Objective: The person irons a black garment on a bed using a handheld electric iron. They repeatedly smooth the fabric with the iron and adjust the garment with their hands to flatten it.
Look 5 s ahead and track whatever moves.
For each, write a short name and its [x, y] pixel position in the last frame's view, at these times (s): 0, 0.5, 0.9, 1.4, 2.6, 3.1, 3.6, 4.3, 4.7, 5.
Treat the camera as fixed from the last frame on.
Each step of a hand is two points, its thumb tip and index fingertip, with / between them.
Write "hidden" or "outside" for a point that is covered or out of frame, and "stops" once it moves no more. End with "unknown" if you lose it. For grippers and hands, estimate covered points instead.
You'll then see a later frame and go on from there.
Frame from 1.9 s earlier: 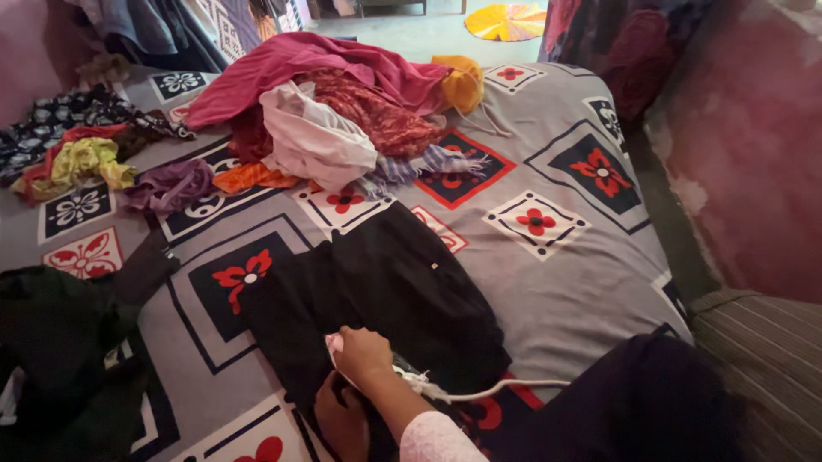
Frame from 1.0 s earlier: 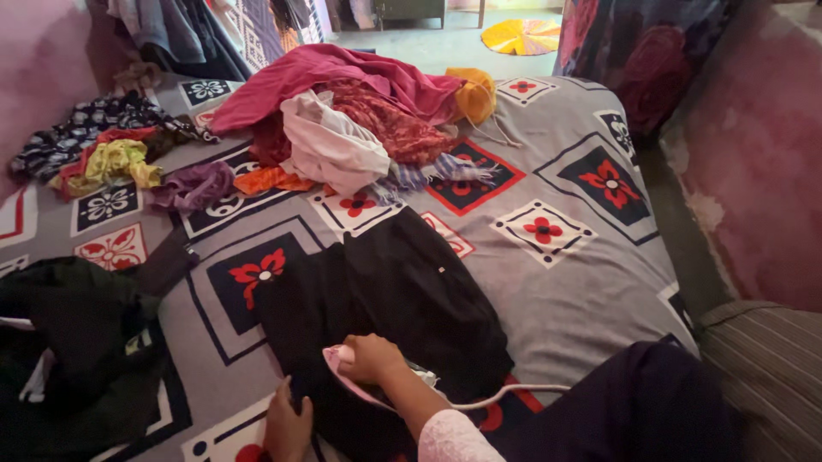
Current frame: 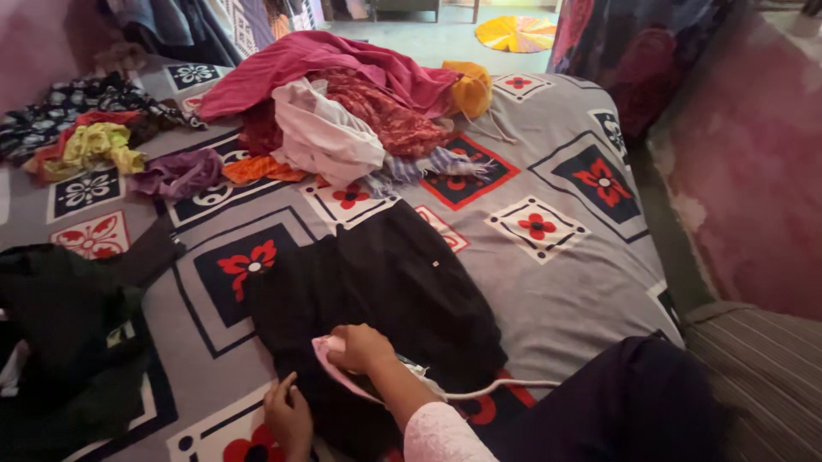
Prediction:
left hand: [292, 385]/[291, 372] [294, 388]/[291, 372] [299, 387]/[291, 373] [298, 384]/[292, 369] [303, 387]/[294, 375] [304, 391]/[295, 377] [306, 391]/[295, 377] [296, 387]/[295, 378] [310, 388]/[295, 379] [316, 387]/[299, 374]
right hand: [330, 355]/[334, 338] [323, 338]/[330, 330] [320, 338]/[331, 332] [326, 339]/[337, 338] [323, 350]/[333, 347] [320, 351]/[329, 342] [327, 348]/[335, 345] [325, 342]/[333, 337] [327, 350]/[333, 345] [324, 344]/[332, 343]

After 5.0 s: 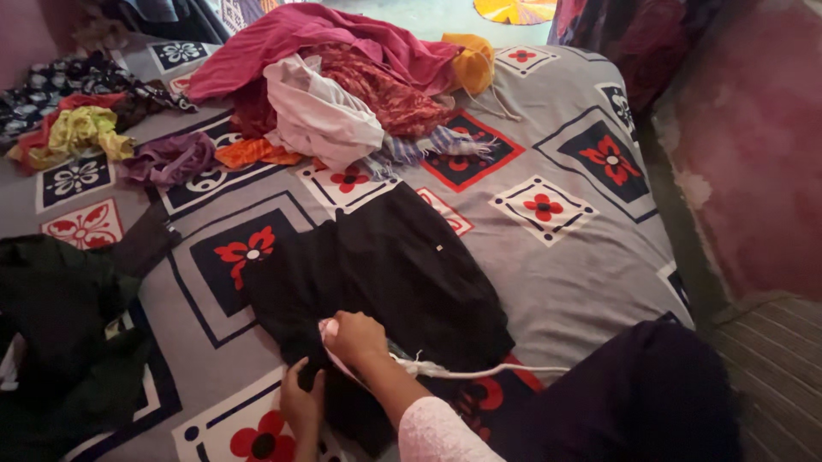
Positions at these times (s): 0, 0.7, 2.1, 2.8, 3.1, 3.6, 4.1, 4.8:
left hand: [321, 371]/[304, 359] [315, 373]/[300, 361] [313, 371]/[296, 360] [308, 373]/[295, 363] [304, 374]/[292, 362] [309, 371]/[295, 362] stops
right hand: [328, 329]/[336, 327] [324, 334]/[335, 329] [329, 338]/[337, 329] [323, 342]/[331, 325] [323, 371]/[325, 344] [319, 348]/[323, 335] [319, 365]/[326, 347] [322, 360]/[328, 349]

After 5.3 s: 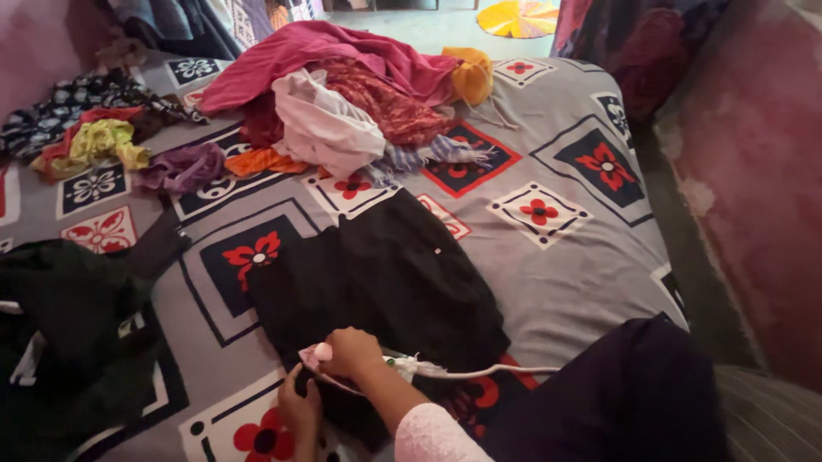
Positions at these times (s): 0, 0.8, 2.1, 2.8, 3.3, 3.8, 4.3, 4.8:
right hand: [322, 367]/[330, 353] [324, 359]/[331, 348] [317, 356]/[331, 350] [304, 344]/[329, 347] [309, 351]/[330, 351] [302, 341]/[322, 345] [307, 348]/[322, 348] [301, 348]/[325, 352]

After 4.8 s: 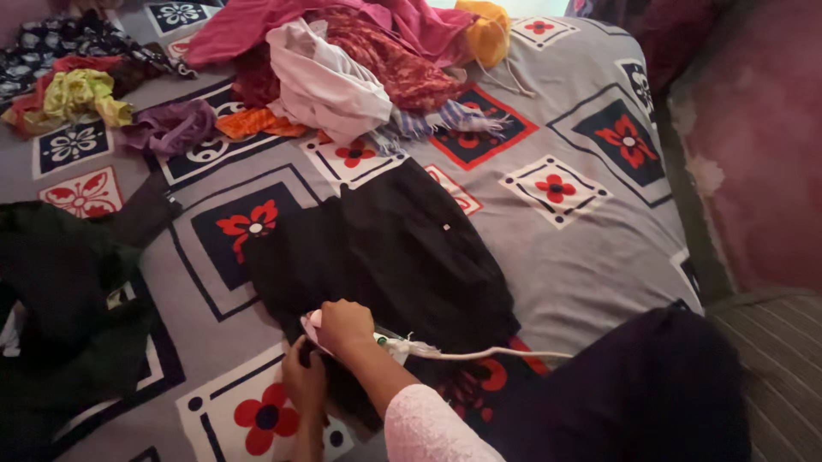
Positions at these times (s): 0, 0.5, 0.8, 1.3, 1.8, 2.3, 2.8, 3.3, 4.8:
pink and white electric iron: [348, 339] [341, 331] [348, 339] [338, 330] [346, 328] [349, 325] [347, 326] [356, 333] [360, 310]
left hand: [313, 352]/[304, 338] [311, 350]/[301, 336] [311, 350]/[299, 337] [313, 348]/[301, 336] [306, 357]/[291, 338] [312, 350]/[289, 335] [309, 347]/[305, 328] [309, 349]/[293, 329] [307, 348]/[290, 329]
right hand: [302, 320]/[327, 325] [305, 314]/[317, 314] [309, 321]/[325, 322] [308, 308]/[315, 296] [315, 301]/[322, 286] [320, 301]/[329, 282] [318, 296]/[319, 284] [330, 305]/[332, 294] [329, 285]/[342, 270]

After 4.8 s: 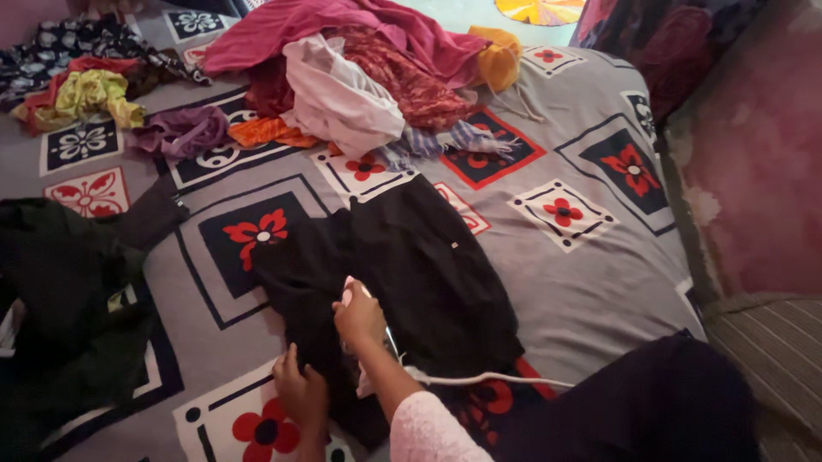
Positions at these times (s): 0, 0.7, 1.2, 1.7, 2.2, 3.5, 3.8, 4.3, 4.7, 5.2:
pink and white electric iron: [365, 330] [356, 324] [364, 335] [354, 325] [372, 350] [371, 355] [383, 367] [456, 318] [443, 298] [442, 288]
left hand: [307, 366]/[291, 346] [305, 368]/[288, 349] [305, 367]/[290, 346] [306, 369]/[296, 347] [308, 371]/[297, 351] [312, 375]/[300, 356] [310, 376]/[302, 354] [307, 376]/[299, 357] [306, 368]/[299, 355] [310, 348]/[280, 349]
right hand: [336, 303]/[349, 288] [330, 297]/[339, 283] [335, 311]/[342, 295] [328, 300]/[335, 286] [343, 331]/[346, 308] [344, 333]/[343, 315] [351, 345]/[352, 322] [426, 281]/[429, 273] [416, 271]/[425, 253] [411, 257]/[422, 245]

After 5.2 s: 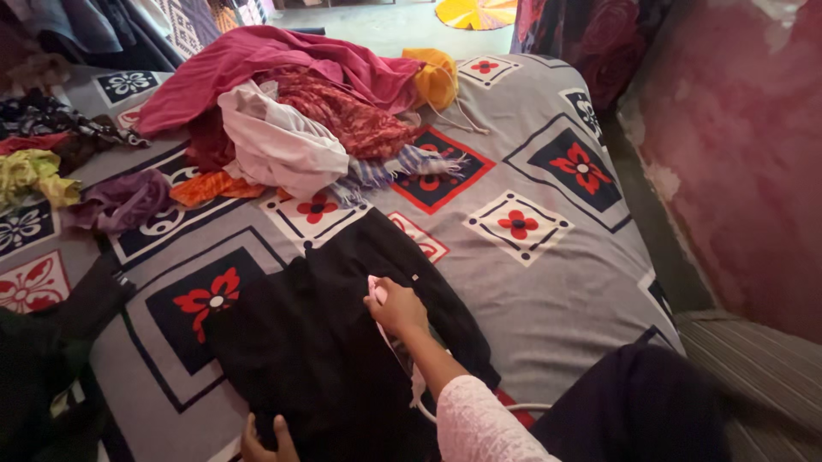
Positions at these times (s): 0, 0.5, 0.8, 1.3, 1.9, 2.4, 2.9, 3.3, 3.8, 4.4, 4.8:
pink and white electric iron: [402, 326] [399, 321] [409, 339] [401, 334] [390, 317] [397, 335] [387, 313] [383, 308] [395, 349] [389, 342] [383, 335]
left hand: [275, 408]/[244, 414] [274, 415]/[228, 419] [338, 405]/[312, 379] [366, 390]/[352, 369] [362, 389]/[350, 368] [362, 393]/[352, 371] [360, 387]/[351, 370] [360, 387]/[351, 370] [359, 394]/[355, 378] stops
right hand: [365, 299]/[377, 282] [372, 287]/[376, 279] [380, 306]/[383, 295] [371, 297]/[377, 290] [359, 279]/[367, 274] [369, 307]/[376, 295] [358, 279]/[365, 272] [354, 277]/[362, 271] [364, 323]/[368, 311] [356, 315]/[363, 310] [347, 305]/[356, 299]

